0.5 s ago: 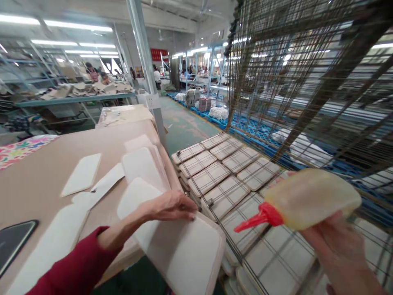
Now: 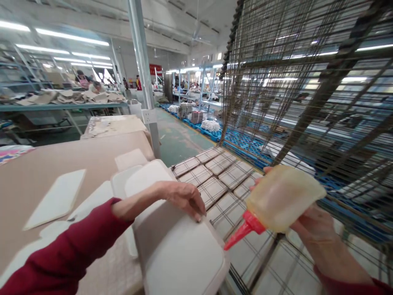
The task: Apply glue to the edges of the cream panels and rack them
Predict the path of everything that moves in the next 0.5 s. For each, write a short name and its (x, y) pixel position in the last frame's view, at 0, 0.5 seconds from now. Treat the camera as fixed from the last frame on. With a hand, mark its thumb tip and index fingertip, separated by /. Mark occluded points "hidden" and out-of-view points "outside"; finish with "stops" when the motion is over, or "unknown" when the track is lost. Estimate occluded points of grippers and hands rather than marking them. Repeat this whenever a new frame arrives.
glue bottle with red nozzle: (281, 201) (261, 197)
cream rounded panel: (175, 242) (167, 239)
left hand: (206, 231)/(202, 230) (193, 233)/(196, 231)
right hand: (289, 201)/(288, 191) (276, 195)/(257, 169)

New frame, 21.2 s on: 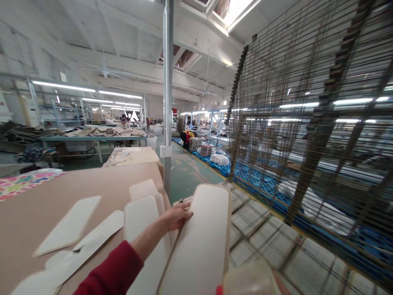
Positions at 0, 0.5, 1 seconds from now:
cream rounded panel: (200, 244) (206, 247) (209, 266)
left hand: (196, 216)/(200, 204) (204, 223)/(209, 208) (209, 238)/(215, 219)

